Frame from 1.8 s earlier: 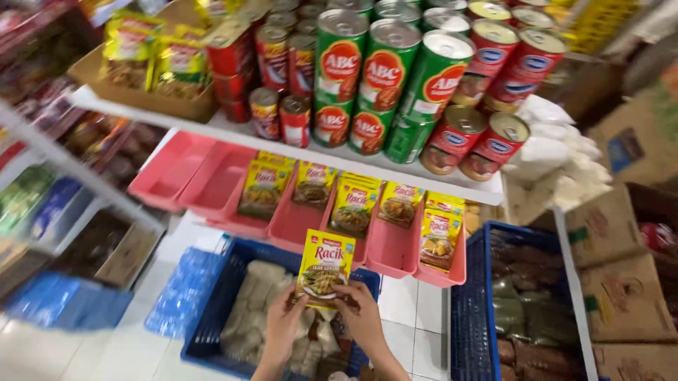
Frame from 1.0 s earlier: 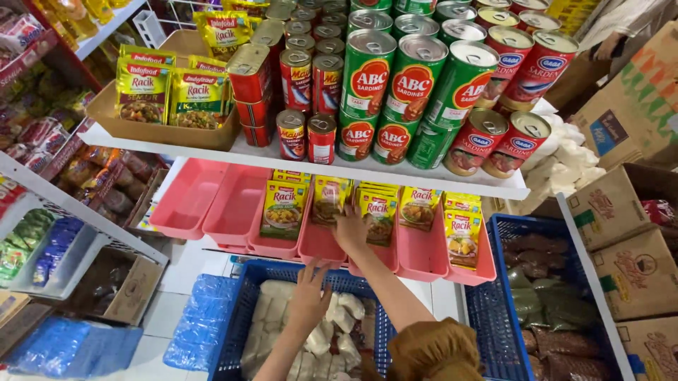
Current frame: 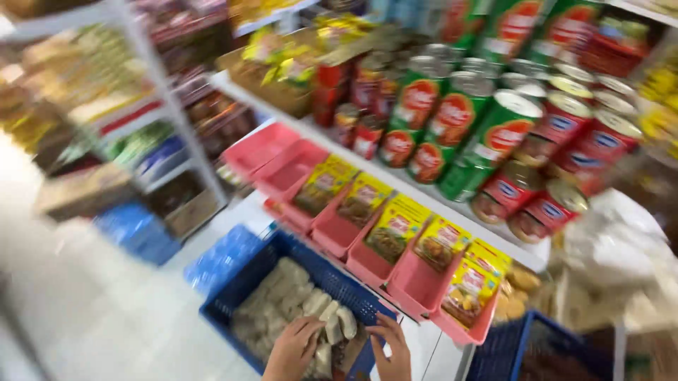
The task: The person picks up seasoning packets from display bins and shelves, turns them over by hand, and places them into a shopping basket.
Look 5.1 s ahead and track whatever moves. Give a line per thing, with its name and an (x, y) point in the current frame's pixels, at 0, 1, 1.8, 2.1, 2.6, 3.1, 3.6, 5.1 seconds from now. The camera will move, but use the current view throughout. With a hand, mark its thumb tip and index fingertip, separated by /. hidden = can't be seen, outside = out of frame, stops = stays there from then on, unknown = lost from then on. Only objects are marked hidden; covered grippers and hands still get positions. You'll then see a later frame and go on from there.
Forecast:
yellow Racik seasoning packet with brown base: hidden hidden outside outside outside outside (342, 306) (358, 209)
left hand: (311, 341)/(318, 329) outside outside outside outside outside (326, 304)/(347, 308) (266, 360)/(257, 336)
right hand: (374, 342)/(371, 334) outside outside outside outside outside/(347, 375) (360, 308)/(373, 277) (331, 313)/(327, 298)

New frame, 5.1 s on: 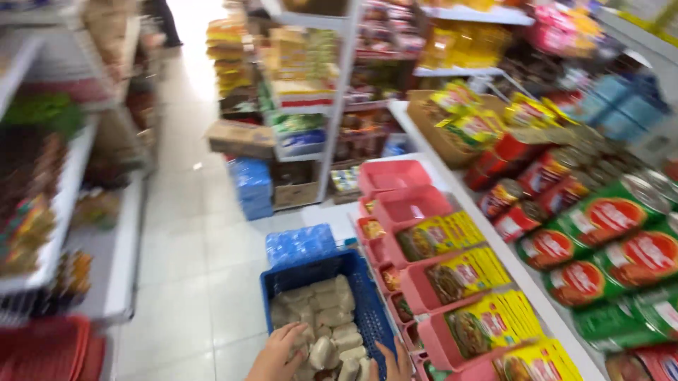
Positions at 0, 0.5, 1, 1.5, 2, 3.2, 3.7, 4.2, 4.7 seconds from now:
left hand: (301, 355)/(305, 328) outside outside outside outside outside outside outside outside
right hand: (373, 355)/(378, 339) outside outside outside outside outside outside outside outside

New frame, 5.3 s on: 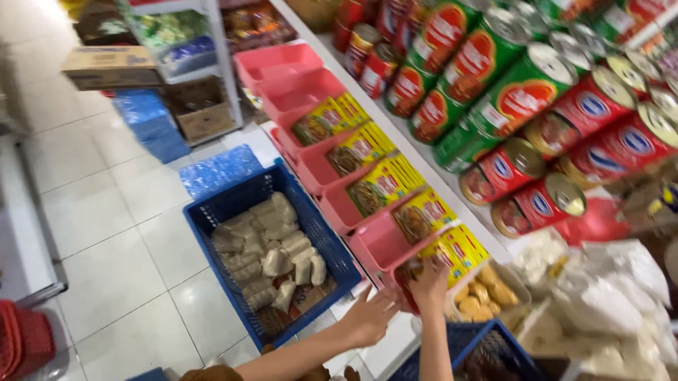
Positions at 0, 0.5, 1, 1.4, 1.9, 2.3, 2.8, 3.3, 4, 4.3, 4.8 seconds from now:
yellow Racik packet with golden food picture: (429, 267) hidden hidden hidden hidden hidden (444, 273) stops
yellow and green Racik seasoning packet: outside outside outside outside outside outside outside (306, 327) (359, 265) (346, 204) (326, 106)
left hand: (381, 327)/(396, 306) outside/(193, 372) outside outside outside outside outside (298, 359)/(305, 317) (326, 282)/(334, 265) (303, 218)/(313, 211) (305, 173)/(320, 148)
right hand: (411, 275)/(424, 257) (330, 302)/(333, 288) outside outside outside outside (205, 358)/(212, 329) (341, 317)/(349, 281) (340, 302)/(359, 281) (333, 255)/(345, 240) (331, 146)/(336, 136)

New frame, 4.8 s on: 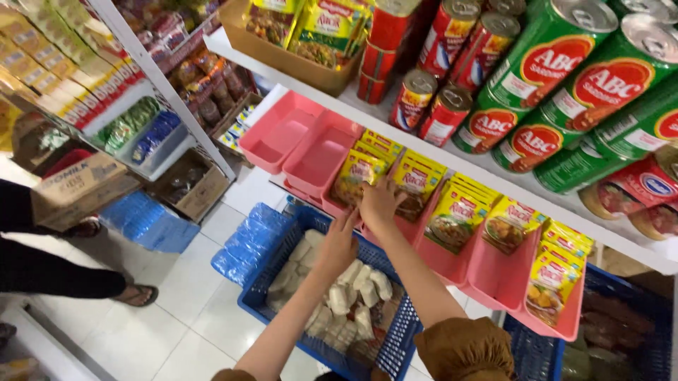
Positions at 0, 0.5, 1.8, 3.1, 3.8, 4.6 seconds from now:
yellow and green Racik seasoning packet: (358, 178) (364, 159) (352, 171) stops
left hand: (352, 241)/(356, 209) (344, 235)/(350, 208) outside outside outside outside
right hand: (359, 195)/(359, 182) (354, 174)/(352, 168) outside outside outside outside

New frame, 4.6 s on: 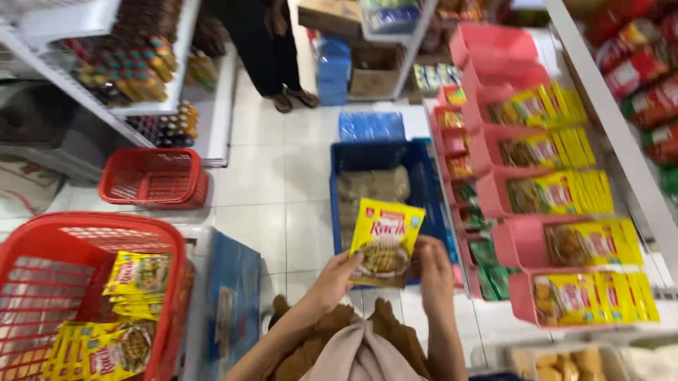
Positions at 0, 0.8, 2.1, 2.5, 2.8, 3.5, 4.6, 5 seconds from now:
yellow Racik fried-fish seasoning packet: (383, 242) (450, 231) (513, 160) stops
yellow Racik fried-fish seasoning packet: hidden hidden hidden hidden (111, 378) (111, 378) (140, 337) (265, 262)
left hand: (358, 255)/(370, 258) (425, 229)/(435, 234) (386, 197)/(393, 188) (299, 222)/(301, 211) (255, 283)/(256, 271) outside outside/(151, 359) (247, 297)/(249, 282)
right hand: (427, 250)/(418, 242) (454, 267)/(475, 250) (477, 192)/(492, 184) (401, 221)/(404, 208) (328, 244)/(322, 232) (150, 346)/(138, 342) (169, 337)/(162, 330) (276, 272)/(271, 263)

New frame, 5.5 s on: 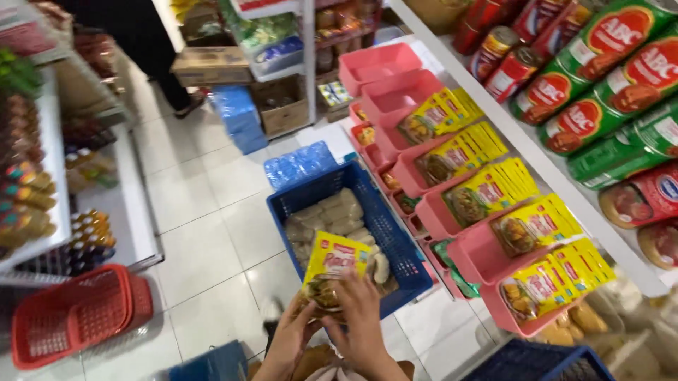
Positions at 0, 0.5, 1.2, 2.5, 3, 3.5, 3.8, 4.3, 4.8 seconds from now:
yellow Racik fried-fish seasoning packet: (335, 273) (389, 226) (445, 159) (451, 155) hidden hidden hidden hidden hidden
yellow Racik fried-fish seasoning packet: hidden hidden hidden hidden outside outside outside outside (209, 370)
left hand: (310, 302)/(318, 287) (363, 231)/(371, 224) (392, 187)/(416, 170) (275, 305)/(276, 284) outside outside outside outside outside
right hand: (327, 310)/(340, 277) (396, 254)/(421, 236) (439, 178)/(445, 162) (357, 289)/(355, 277) outside outside outside outside (245, 330)/(240, 329)

